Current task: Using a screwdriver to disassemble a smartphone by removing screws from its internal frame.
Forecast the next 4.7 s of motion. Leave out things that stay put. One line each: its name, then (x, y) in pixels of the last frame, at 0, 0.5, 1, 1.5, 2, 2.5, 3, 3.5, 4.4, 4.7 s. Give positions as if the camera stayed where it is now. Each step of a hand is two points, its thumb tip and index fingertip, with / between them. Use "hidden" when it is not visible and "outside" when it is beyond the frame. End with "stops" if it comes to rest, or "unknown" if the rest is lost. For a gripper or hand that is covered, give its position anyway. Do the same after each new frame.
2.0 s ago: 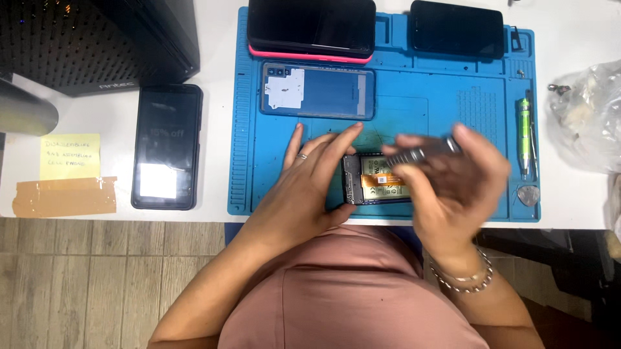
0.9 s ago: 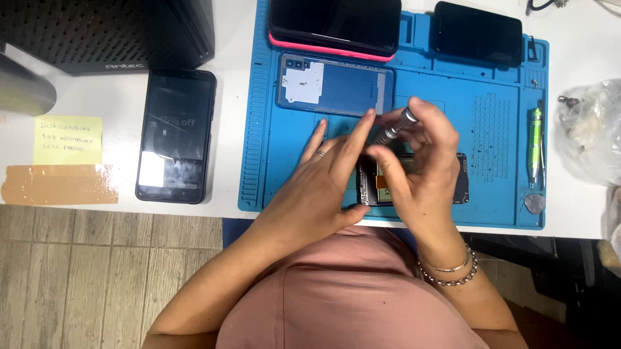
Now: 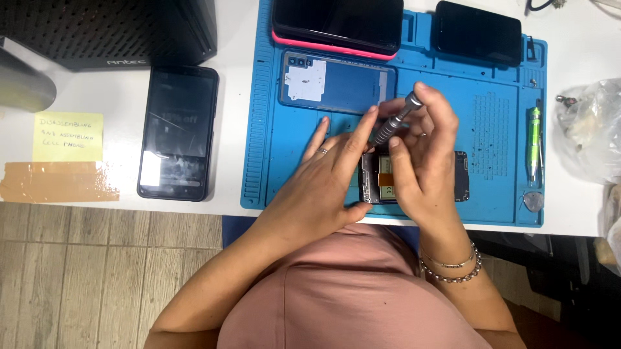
gray metal precision screwdriver: (393, 124) (399, 122) (396, 125) (384, 132) (429, 140) (472, 149) (478, 153) (478, 153) (469, 147) (428, 158)
small black phone speaker cover: (367, 179) (367, 179) (367, 179) (367, 181) (373, 179) (341, 140) (350, 137) (358, 133) (366, 114) (357, 118)
left hand: (371, 211)/(374, 110) (373, 211)/(375, 108) (372, 214)/(376, 110) (375, 211)/(377, 113) (375, 212)/(382, 115) (322, 164)/(372, 87) (351, 141)/(409, 127) (331, 128)/(360, 112) (344, 132)/(372, 100) (353, 139)/(377, 113)
right hand: (389, 137)/(418, 89) (380, 139)/(423, 92) (378, 145)/(421, 93) (386, 149)/(404, 108) (402, 151)/(462, 117) (445, 153)/(536, 132) (445, 159)/(536, 135) (445, 158)/(539, 137) (439, 151)/(508, 116) (411, 156)/(420, 145)

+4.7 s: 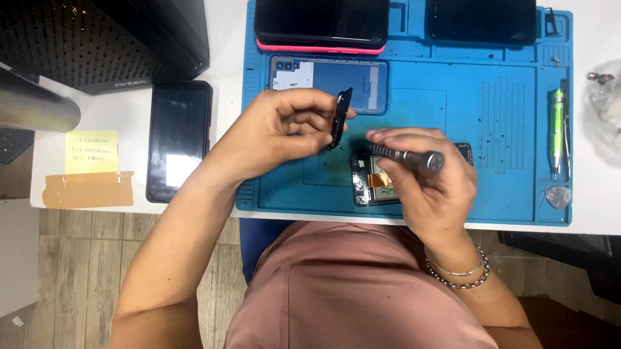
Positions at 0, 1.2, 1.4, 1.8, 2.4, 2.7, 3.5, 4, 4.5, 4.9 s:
gray metal precision screwdriver: (401, 157) (362, 132) (359, 134) (362, 132) (420, 112) (401, 118) (399, 119) (391, 123) (382, 135) (384, 133)
small black phone speaker cover: (340, 118) (341, 135) (339, 138) (333, 132) (342, 136) stops
left hand: (331, 141)/(353, 113) (320, 136)/(343, 129) (318, 136)/(342, 131) (320, 138)/(343, 122) (332, 145)/(341, 125) (335, 149)/(343, 129) stops
right hand: (383, 155)/(392, 144) (355, 143)/(359, 123) (353, 145)/(359, 125) (353, 142)/(359, 122) (407, 112)/(400, 103) (394, 116)/(403, 108) (393, 115)/(402, 111) (384, 121)/(392, 116) (375, 136)/(377, 132) (381, 132)/(385, 127)

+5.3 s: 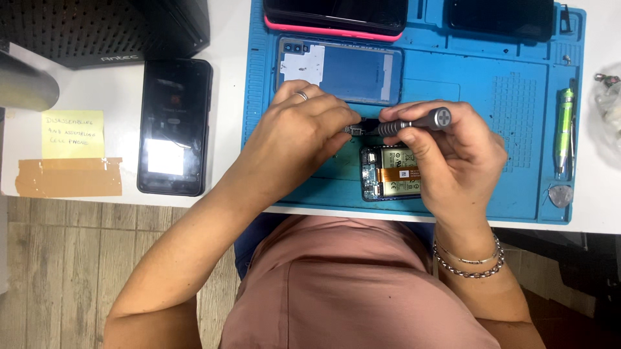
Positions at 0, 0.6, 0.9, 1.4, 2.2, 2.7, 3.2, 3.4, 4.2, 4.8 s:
gray metal precision screwdriver: (406, 125) (429, 115) (439, 115) (421, 132) (400, 134) (399, 134) (397, 134) (396, 135) (397, 138) (452, 140)
small black phone speaker cover: (356, 128) (355, 125) (357, 126) (357, 129) (349, 132) (348, 134) (348, 134) (348, 134) (348, 133) (371, 134)
left hand: (346, 136)/(357, 121) (344, 133)/(352, 119) (342, 132)/(365, 98) (343, 138)/(382, 75) (352, 145)/(386, 83) (352, 143)/(387, 85) (352, 141)/(386, 88) (351, 141)/(386, 88) (348, 142)/(384, 81) (340, 132)/(399, 86)
right hand: (403, 125)/(407, 118) (423, 112)/(431, 109) (434, 113)/(442, 107) (421, 138)/(428, 123) (398, 141)/(404, 129) (396, 140)/(402, 130) (394, 139)/(400, 129) (394, 139)/(401, 129) (390, 141)/(397, 133) (453, 148)/(467, 132)

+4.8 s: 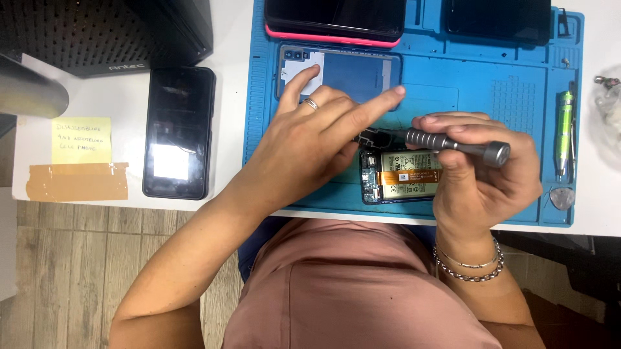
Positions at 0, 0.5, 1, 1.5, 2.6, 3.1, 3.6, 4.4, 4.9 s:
gray metal precision screwdriver: (446, 144) (506, 165) (514, 170) (516, 175) (507, 139) (500, 137) (503, 136) (494, 137) (497, 135)
small black phone speaker cover: (369, 139) (356, 112) (390, 124) (387, 120) stops
left hand: (338, 137)/(394, 92) (353, 124)/(355, 95) (381, 130)/(378, 131) (404, 190)/(407, 155) (425, 205)/(441, 178) stops
right hand: (447, 152)/(461, 136) (513, 176)/(525, 163) (521, 176)/(529, 164) (526, 185)/(532, 172) (486, 147)/(550, 117) (486, 151)/(542, 116) (485, 153)/(534, 112) (485, 148)/(534, 110) (478, 152)/(532, 112)

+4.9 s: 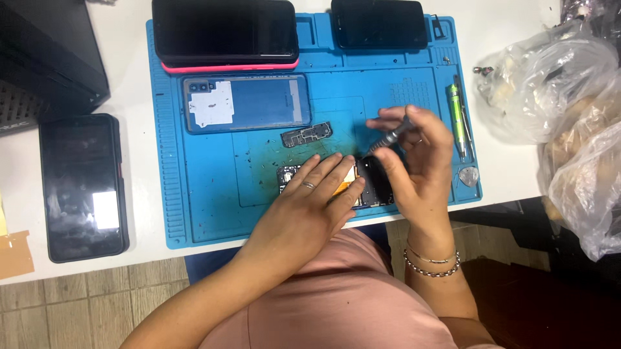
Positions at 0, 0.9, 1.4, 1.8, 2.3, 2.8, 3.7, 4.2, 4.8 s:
gray metal precision screwdriver: (390, 138) (388, 136) (391, 135) (396, 138) (394, 136) (390, 124) (393, 125) (386, 140) (391, 140)
right hand: (380, 154)/(409, 114) (376, 153)/(408, 108) (372, 151)/(413, 106) (386, 151)/(423, 113) (385, 149)/(423, 107) (380, 136)/(417, 86) (381, 140)/(419, 93) (378, 152)/(404, 110) (396, 147)/(412, 112)

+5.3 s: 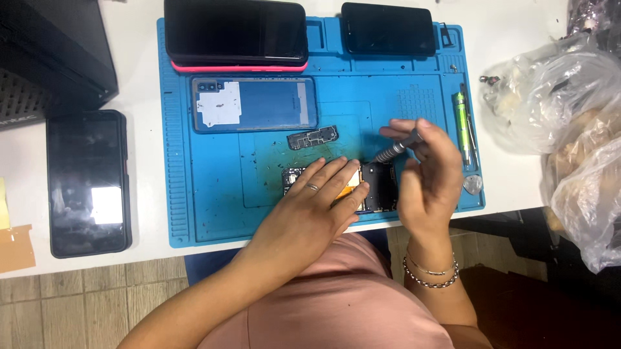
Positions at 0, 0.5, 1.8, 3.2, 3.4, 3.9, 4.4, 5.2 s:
gray metal precision screwdriver: (398, 147) (418, 144) (437, 142) (431, 139) (431, 140) (433, 139) (432, 139) (477, 143)
left hand: (356, 215)/(365, 188) (355, 216)/(364, 188) (355, 215)/(366, 186) (354, 217)/(364, 187) (353, 218)/(365, 188) (354, 216)/(364, 187) (355, 217)/(365, 186) (371, 160)/(384, 161)
right hand: (404, 160)/(419, 124) (407, 155)/(447, 124) (429, 151)/(472, 120) (418, 154)/(463, 115) (423, 157)/(462, 115) (433, 148)/(466, 111) (421, 154)/(464, 111) (463, 149)/(530, 119)

